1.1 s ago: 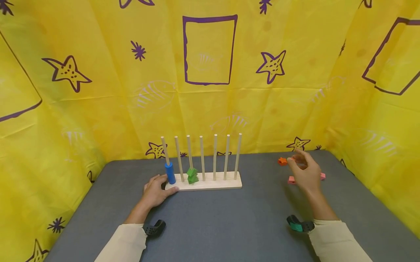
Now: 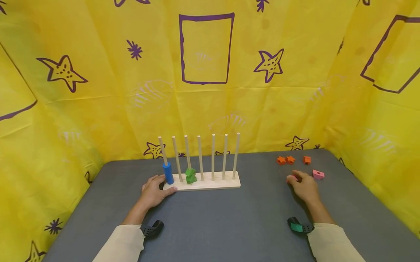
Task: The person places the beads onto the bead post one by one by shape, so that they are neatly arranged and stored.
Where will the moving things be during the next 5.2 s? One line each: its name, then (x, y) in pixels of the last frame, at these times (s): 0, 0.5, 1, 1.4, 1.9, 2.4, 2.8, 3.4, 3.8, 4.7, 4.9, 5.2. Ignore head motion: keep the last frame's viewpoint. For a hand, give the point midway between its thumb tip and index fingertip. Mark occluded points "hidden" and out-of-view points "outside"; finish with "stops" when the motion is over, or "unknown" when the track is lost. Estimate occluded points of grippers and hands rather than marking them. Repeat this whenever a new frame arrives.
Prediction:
pink wooden bead: (293, 178) (290, 180) (286, 178) (282, 169) (266, 150) (242, 131) (223, 127) (214, 133) (212, 139) (212, 152) (212, 156) (212, 161)
right hand: (290, 175) (286, 178) (283, 179) (279, 170) (265, 149) (239, 129) (219, 125) (209, 131) (209, 137) (210, 149) (209, 152) (210, 157)

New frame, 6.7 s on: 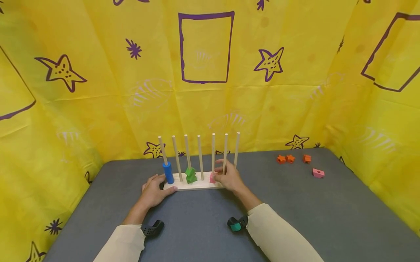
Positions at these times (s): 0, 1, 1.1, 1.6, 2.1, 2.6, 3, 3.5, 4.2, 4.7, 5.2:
right hand: (212, 170) (263, 151) (270, 151) (298, 152) (316, 155) (323, 165) (319, 172) (318, 178) (318, 174) (317, 167) (319, 163)

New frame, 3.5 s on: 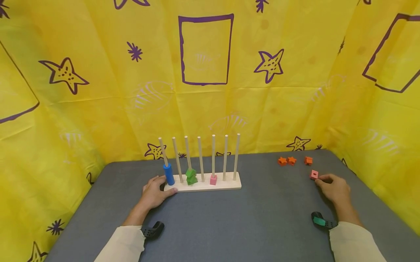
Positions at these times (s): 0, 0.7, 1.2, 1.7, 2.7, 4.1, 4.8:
pink wooden bead: (314, 175) (319, 174) (318, 171) (322, 169) (301, 140) (229, 121) (213, 129)
right hand: (319, 180) (319, 176) (318, 169) (320, 164) (299, 138) (226, 119) (209, 129)

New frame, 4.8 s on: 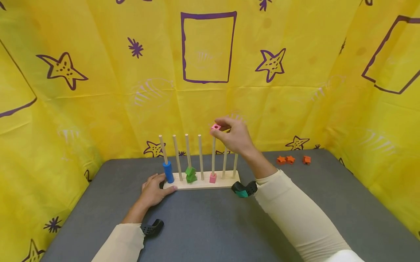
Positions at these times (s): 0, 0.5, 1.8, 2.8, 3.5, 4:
pink wooden bead: (215, 128) (214, 135) (213, 159) (212, 174) stops
right hand: (210, 127) (210, 133) (211, 154) (212, 167) (239, 150) (275, 140)

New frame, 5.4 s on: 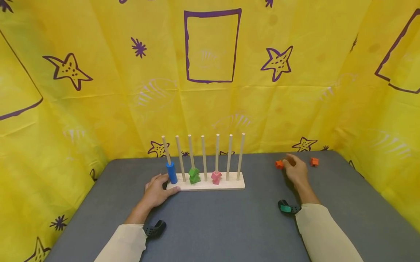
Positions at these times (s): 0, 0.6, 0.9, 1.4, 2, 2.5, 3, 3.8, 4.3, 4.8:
orange star bead: (280, 164) (278, 163) (279, 162) (280, 153) (270, 135) (253, 126) (243, 133) (242, 142) (241, 153) (239, 165)
right hand: (285, 158) (278, 163) (278, 162) (279, 151) (269, 133) (251, 125) (240, 131) (238, 140) (237, 152) (235, 165)

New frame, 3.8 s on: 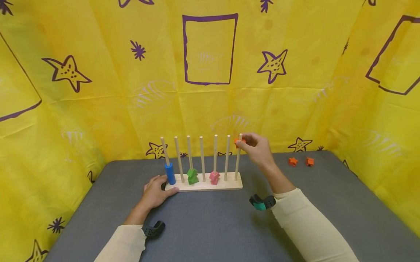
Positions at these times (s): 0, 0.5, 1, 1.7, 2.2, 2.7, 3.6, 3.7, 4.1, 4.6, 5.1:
orange star bead: (240, 143) (238, 153) (237, 165) (235, 174) stops
orange star bead: (293, 162) (293, 162) (293, 162) (293, 162) (293, 162) (293, 161) (292, 161) (291, 162) (288, 165) (289, 161) (284, 155)
right hand: (235, 141) (234, 153) (233, 165) (232, 176) (243, 165) (276, 153) (289, 161) (288, 162) (287, 163) (287, 161) (282, 154)

